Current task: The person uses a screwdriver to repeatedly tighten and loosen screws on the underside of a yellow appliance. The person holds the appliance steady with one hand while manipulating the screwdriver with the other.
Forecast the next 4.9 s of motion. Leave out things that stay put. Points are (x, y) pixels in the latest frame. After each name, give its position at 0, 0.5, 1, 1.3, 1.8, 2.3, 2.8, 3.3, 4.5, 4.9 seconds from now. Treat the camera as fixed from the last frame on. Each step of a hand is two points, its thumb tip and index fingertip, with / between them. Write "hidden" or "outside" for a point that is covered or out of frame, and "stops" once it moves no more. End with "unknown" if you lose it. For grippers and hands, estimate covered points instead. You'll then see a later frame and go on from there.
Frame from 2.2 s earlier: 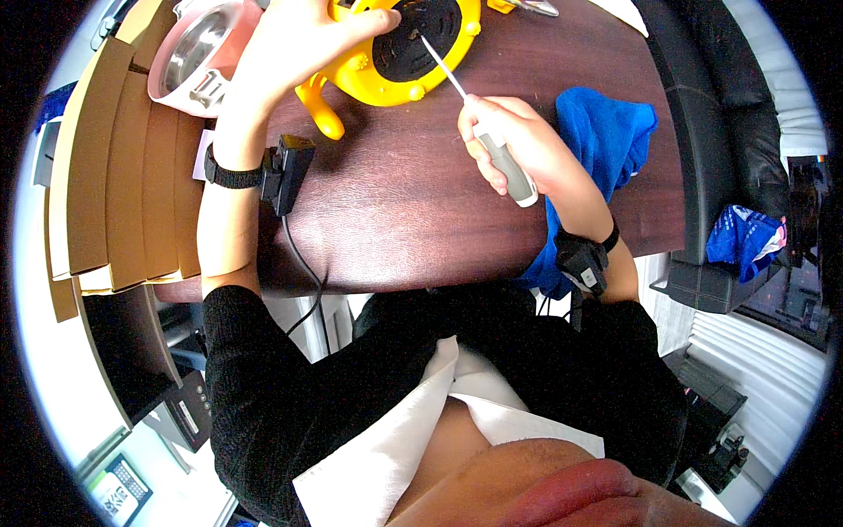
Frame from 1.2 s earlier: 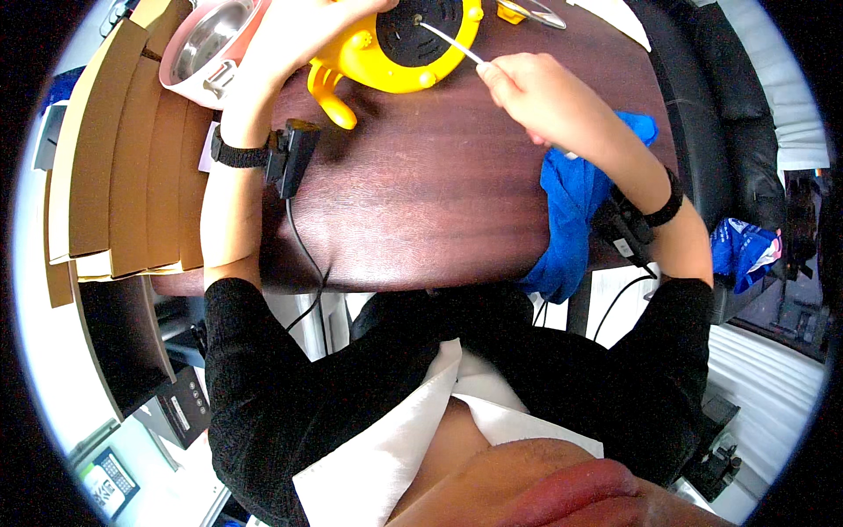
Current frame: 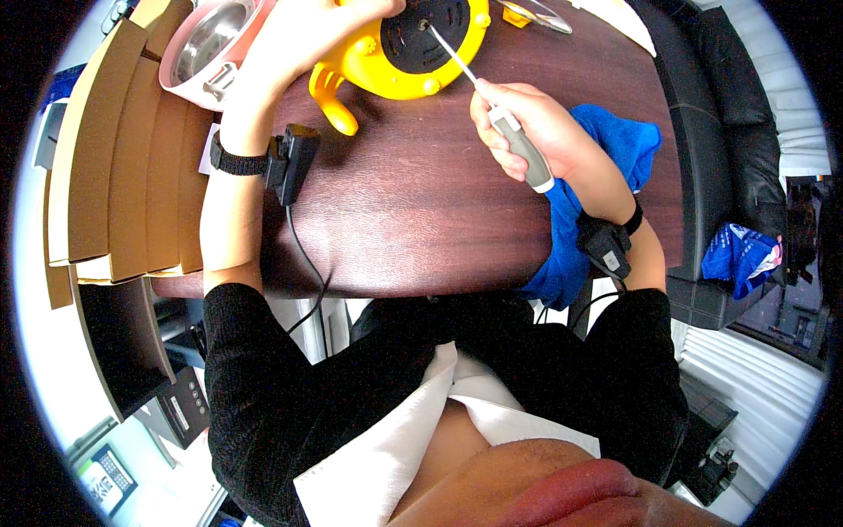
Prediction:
gray and white screwdriver: (501, 120) (492, 127) (519, 93) (512, 105) (498, 119) (497, 123) (515, 98) (508, 123) (497, 125) (506, 122)
right hand: (481, 80)/(485, 124) (473, 84)/(472, 123) (487, 71)/(511, 86) (486, 73)/(501, 117) (479, 79)/(481, 125) (477, 83)/(481, 129) (484, 79)/(505, 104) (492, 78)/(495, 126) (478, 85)/(482, 131) (483, 85)/(499, 129)

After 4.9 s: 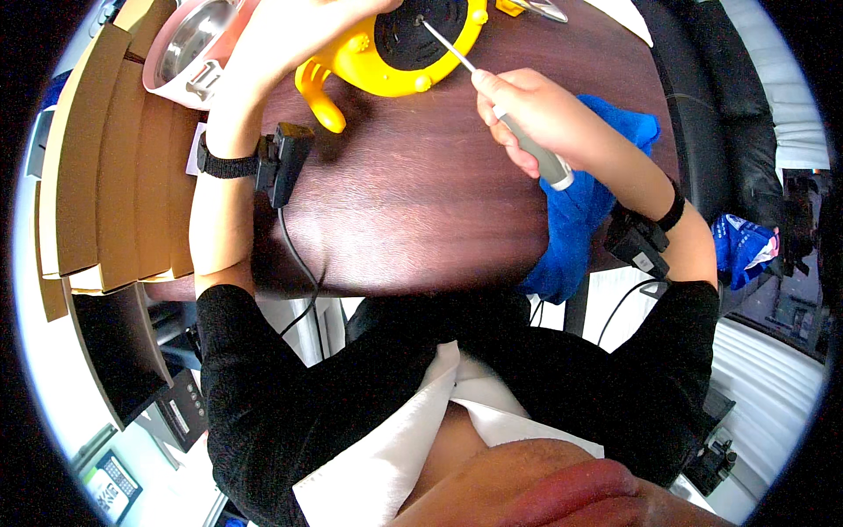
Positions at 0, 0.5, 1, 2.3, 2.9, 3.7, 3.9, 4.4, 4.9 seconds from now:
gray and white screwdriver: (502, 113) (527, 74) (495, 117) (505, 117) (508, 115) (511, 121) (514, 119) (523, 120) (510, 111)
left hand: outside outside outside outside outside (401, 10)/outside (402, 10)/outside (415, 28)/outside (412, 38)/outside
right hand: (477, 75)/(494, 121) (497, 56)/(516, 76) (476, 76)/(484, 122) (482, 73)/(487, 122) (483, 77)/(490, 117) (485, 80)/(491, 123) (487, 80)/(492, 123) (494, 82)/(499, 121) (486, 96)/(510, 103)

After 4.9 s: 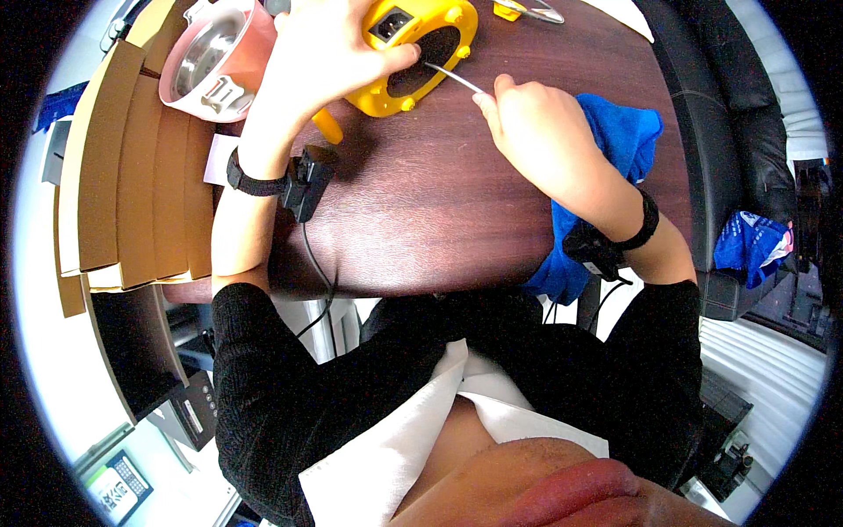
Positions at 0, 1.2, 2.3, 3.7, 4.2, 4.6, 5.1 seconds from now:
gray and white screwdriver: (507, 113) (507, 91) (532, 101) (522, 89) (522, 88) (517, 73) (507, 78)
yellow electric cooker: (395, 47) (367, 39) (393, 50) (384, 48) (383, 45) (378, 41) (376, 39)
left hand: (406, 49)/outside outside (395, 25)/outside (395, 27)/outside (389, 22)/outside (383, 16)/outside (380, 12)/outside
right hand: (482, 100)/(507, 106) (523, 116)/(515, 83) (553, 111)/(533, 99) (551, 113)/(542, 77) (564, 99)/(541, 94) (546, 102)/(546, 73) (535, 114)/(534, 81)

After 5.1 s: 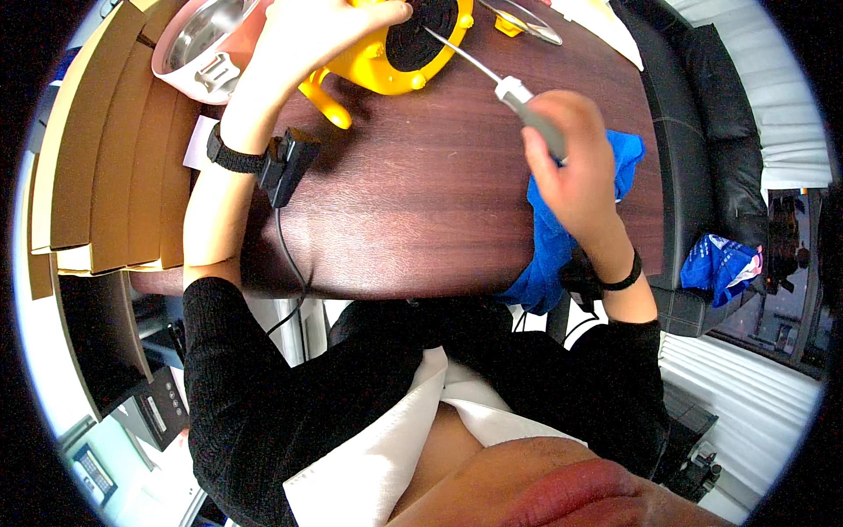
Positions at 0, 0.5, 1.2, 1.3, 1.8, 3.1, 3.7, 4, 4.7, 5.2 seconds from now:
gray and white screwdriver: (512, 92) (494, 122) (504, 103) (505, 106) (502, 121) (493, 123) (504, 86) (497, 116) (483, 118) (486, 119)
left hand: (400, 9)/outside (412, 16)/outside (401, 14)/outside (408, 17)/outside (404, 24)/outside (417, 28)/outside (405, 9)/outside stops
right hand: (534, 129)/(539, 99) (496, 133)/(478, 123) (488, 94)/(490, 116) (490, 84)/(490, 114) (472, 79)/(485, 121) (467, 84)/(481, 126) (475, 67)/(501, 79) (471, 74)/(488, 123) (455, 72)/(472, 118) (456, 72)/(476, 119)

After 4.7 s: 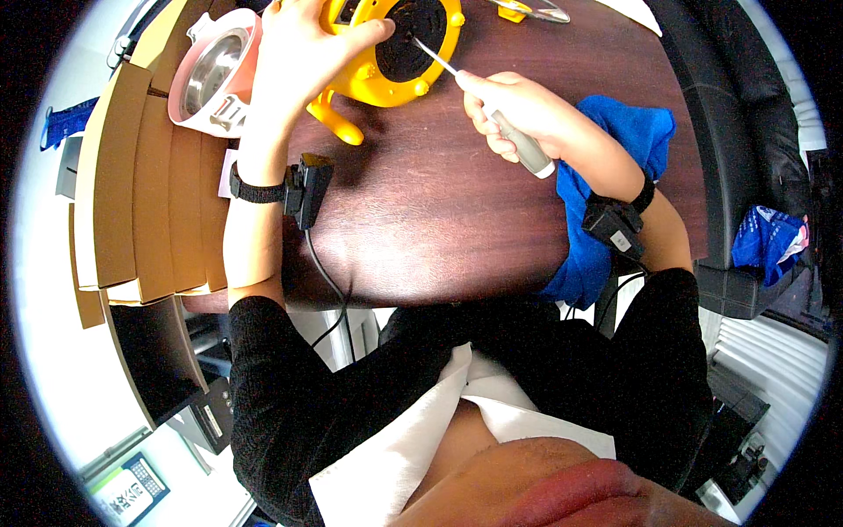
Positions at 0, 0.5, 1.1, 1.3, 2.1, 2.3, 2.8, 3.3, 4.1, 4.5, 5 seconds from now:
gray and white screwdriver: (495, 116) (498, 116) (512, 88) (498, 115) (504, 112) (512, 102) (517, 111) (505, 115) (507, 118) (503, 97) (505, 110)
left hand: (384, 25)/outside (386, 27)/outside (384, 21)/outside (382, 25)/outside (385, 28)/outside (390, 35)/outside (395, 39)/outside (389, 33)/outside (393, 28)/outside (390, 27)/outside (392, 21)/outside
right hand: (458, 73)/(484, 117) (458, 74)/(488, 118) (475, 62)/(505, 110) (461, 74)/(491, 121) (463, 73)/(493, 116) (469, 73)/(504, 112) (468, 77)/(513, 120) (459, 75)/(500, 120) (468, 77)/(499, 122) (472, 79)/(500, 94) (461, 74)/(493, 117)

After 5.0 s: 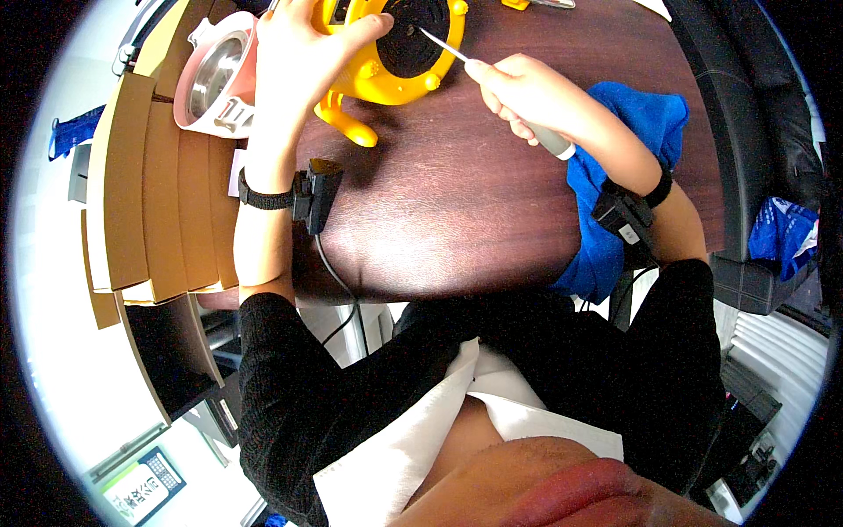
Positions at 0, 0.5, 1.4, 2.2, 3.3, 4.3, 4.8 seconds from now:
gray and white screwdriver: (511, 100) (511, 104) (506, 105) (516, 94) (533, 58) (536, 117) (542, 116)
yellow electric cooker: (385, 45) (385, 45) (381, 46) (372, 54) (369, 84) (381, 80) (367, 89)
left hand: (386, 15)/outside (385, 11)/outside (378, 12)/outside (374, 8)/outside (363, 12)/outside (369, 20)/outside (367, 26)/outside
right hand: (464, 64)/(499, 108) (468, 67)/(502, 115) (463, 65)/(503, 112) (478, 69)/(515, 117) (505, 54)/(556, 86) (487, 72)/(532, 126) (498, 71)/(542, 126)

